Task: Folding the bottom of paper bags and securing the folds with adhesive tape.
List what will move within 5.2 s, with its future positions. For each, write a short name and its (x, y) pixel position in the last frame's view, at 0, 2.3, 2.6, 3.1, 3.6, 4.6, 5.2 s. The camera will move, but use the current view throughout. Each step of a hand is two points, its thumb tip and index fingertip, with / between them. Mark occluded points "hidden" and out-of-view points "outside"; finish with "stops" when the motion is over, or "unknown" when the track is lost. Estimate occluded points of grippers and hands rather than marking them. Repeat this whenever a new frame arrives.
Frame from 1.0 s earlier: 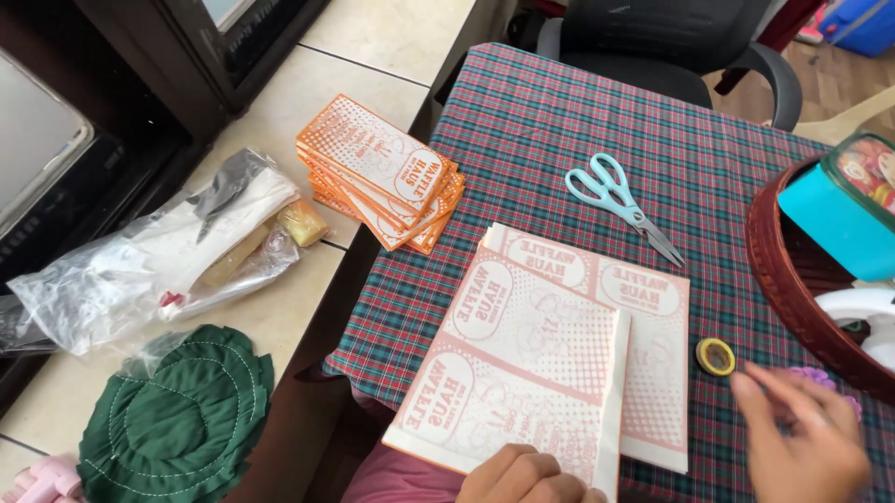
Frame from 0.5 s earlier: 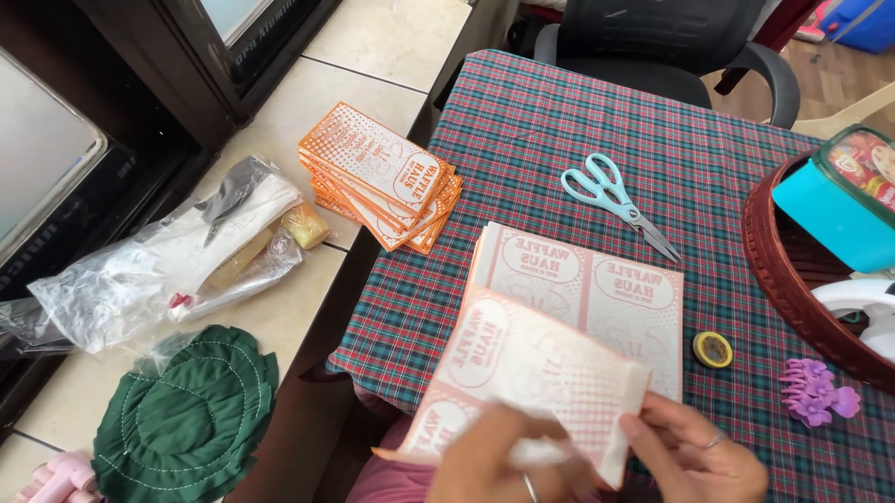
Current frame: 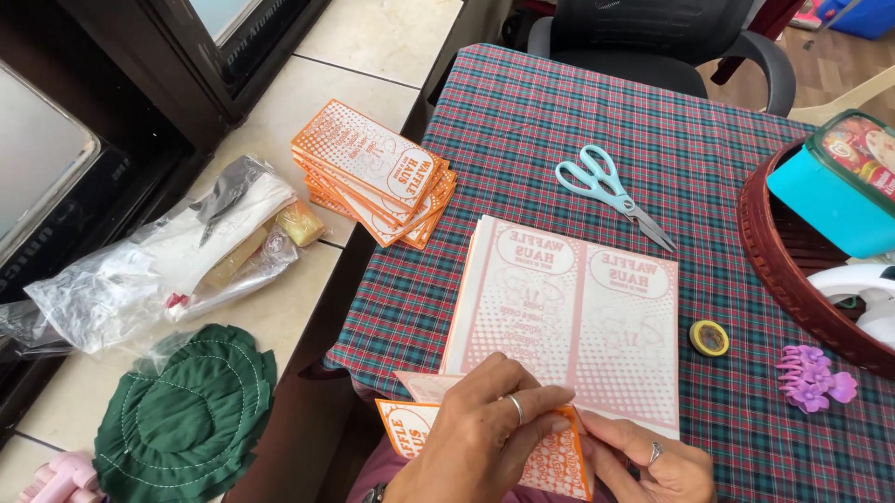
orange and white Waffle Haus paper bag: (482, 436) (603, 328) (571, 310) stops
small yellow tape roll: (709, 338) (709, 338) (709, 338) (709, 338) (709, 338) (719, 341) (692, 401)
left hand: (563, 415)/(572, 389) (635, 461)/(674, 450) (532, 385)/(529, 381) (522, 383)/(524, 378) (505, 384)/(522, 386) (538, 377)/(525, 378) (533, 358)/(512, 376)
right hand: (578, 439)/(579, 413) (763, 476)/(756, 426) (610, 404)/(602, 394) (604, 410)/(592, 394) (603, 405)/(593, 394) (701, 350)/(719, 326) (667, 401)/(684, 378)

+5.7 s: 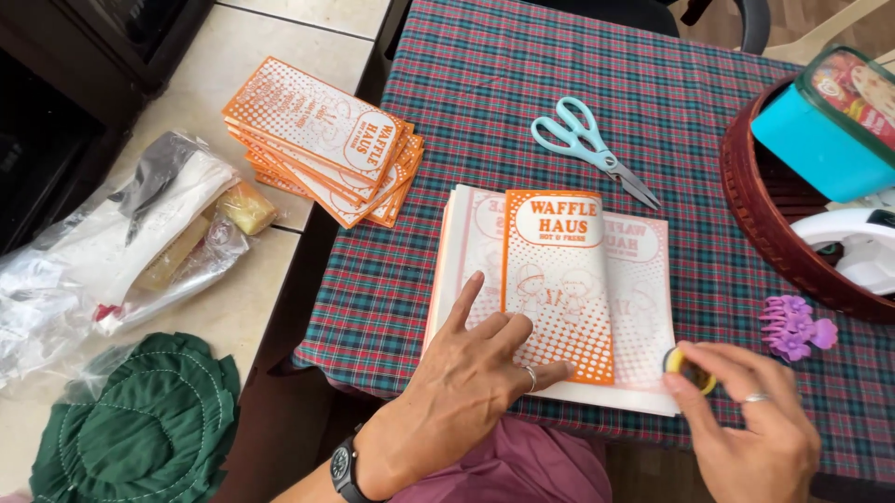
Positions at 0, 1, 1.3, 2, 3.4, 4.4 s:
orange and white Waffle Haus paper bag: (557, 288) (564, 310) (563, 309) (567, 311) (334, 129) (330, 135)
small yellow tape roll: (689, 369) (623, 227) (583, 395) (726, 414) (721, 357) (722, 374)
left hand: (528, 371)/(570, 367) (525, 395)/(567, 390) (509, 377)/(542, 343) (536, 423)/(529, 383) (287, 110)/(236, 75) (329, 162)/(211, 181)
right hand: (667, 374)/(684, 350) (598, 245)/(610, 217) (566, 412)/(573, 376) (700, 409)/(711, 378) (707, 350)/(735, 331) (704, 350)/(751, 323)

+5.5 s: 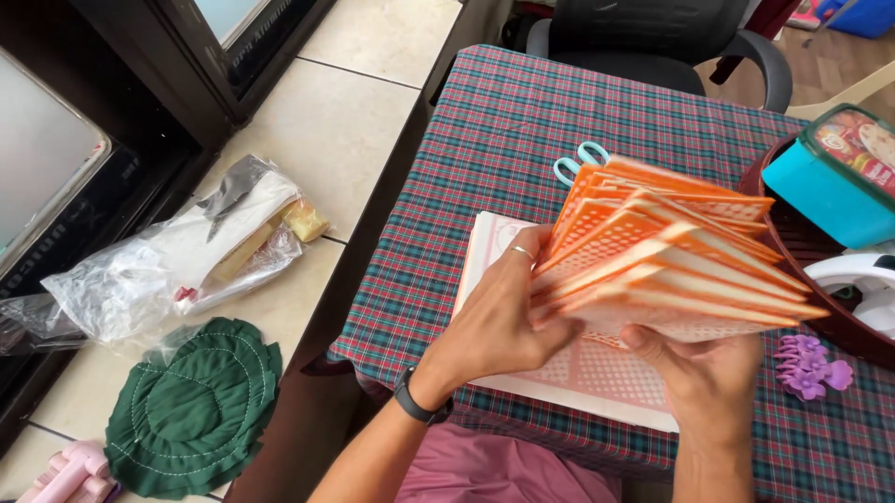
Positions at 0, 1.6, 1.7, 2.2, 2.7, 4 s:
stack of folded orange paper bags: (664, 258) (670, 285) (675, 297) (691, 308) (693, 339) (589, 279)
left hand: (577, 325)/(563, 238) (618, 341)/(602, 230) (624, 340)/(607, 237) (655, 360)/(625, 244) (658, 376)/(640, 294) (526, 337)/(523, 301)
right hand: (626, 326)/(681, 254) (812, 466)/(827, 202) (720, 448)/(793, 228) (675, 328)/(725, 297) (675, 334)/(741, 309) (605, 316)/(629, 261)

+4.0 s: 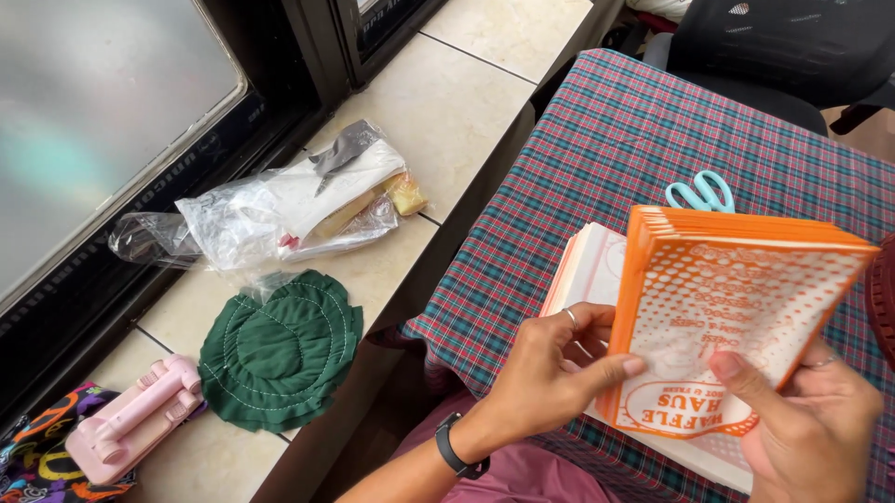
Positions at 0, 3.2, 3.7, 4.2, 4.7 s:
stack of folded orange paper bags: (720, 319) (392, 109) (394, 108) (397, 103) (428, 97)
left hand: (641, 364)/(635, 324) (377, 128)/(320, 118) (378, 125)/(346, 114) (383, 121)/(375, 104) (596, 321)/(553, 265)

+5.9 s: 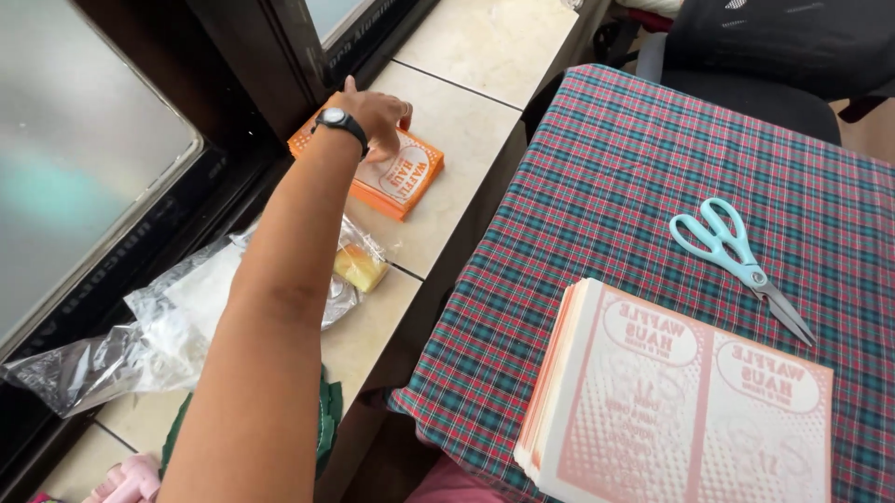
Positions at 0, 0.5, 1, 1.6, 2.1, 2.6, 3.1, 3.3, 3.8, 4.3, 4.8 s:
stack of folded orange paper bags: (372, 159) (374, 170) (418, 101) (390, 153) (362, 161) (364, 158) (367, 159) (366, 157) (367, 159) (363, 150) (367, 151)
left hand: (360, 150)/(402, 130) (355, 162)/(378, 146) (420, 110)/(410, 65) (381, 144)/(381, 152) (358, 176)/(354, 181) (366, 145)/(346, 170) (375, 146)/(332, 173) (383, 146)/(338, 177) (389, 146)/(339, 180) (392, 163)/(354, 185) (406, 216)/(378, 190)

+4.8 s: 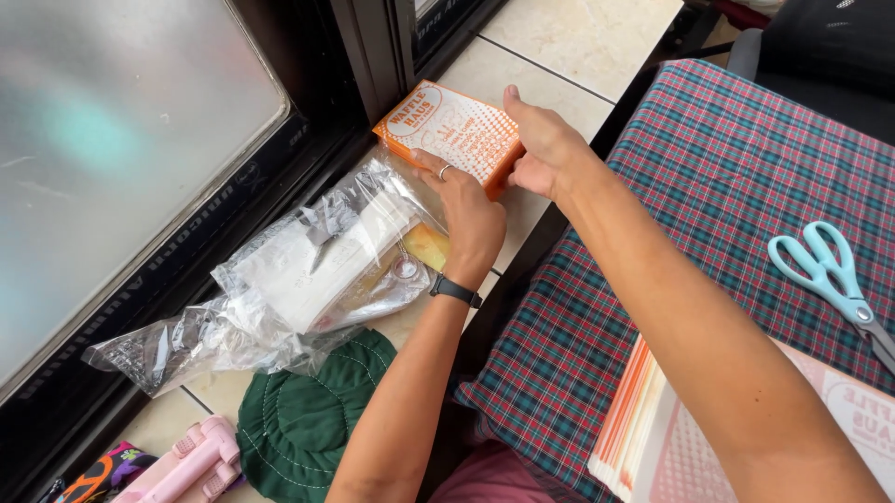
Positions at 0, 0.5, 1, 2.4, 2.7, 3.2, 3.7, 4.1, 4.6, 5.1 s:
left hand: (474, 208)/(448, 178) (500, 207)/(436, 145) outside/(642, 408) (654, 501)/(659, 464) (649, 497)/(653, 468) (655, 493)/(651, 473) (650, 484)/(652, 471) (660, 488)/(655, 465) outside/(684, 475) (672, 495)/(664, 483)
right hand: (507, 88)/(476, 115) (587, 105)/(585, 123) outside outside outside outside outside outside outside outside

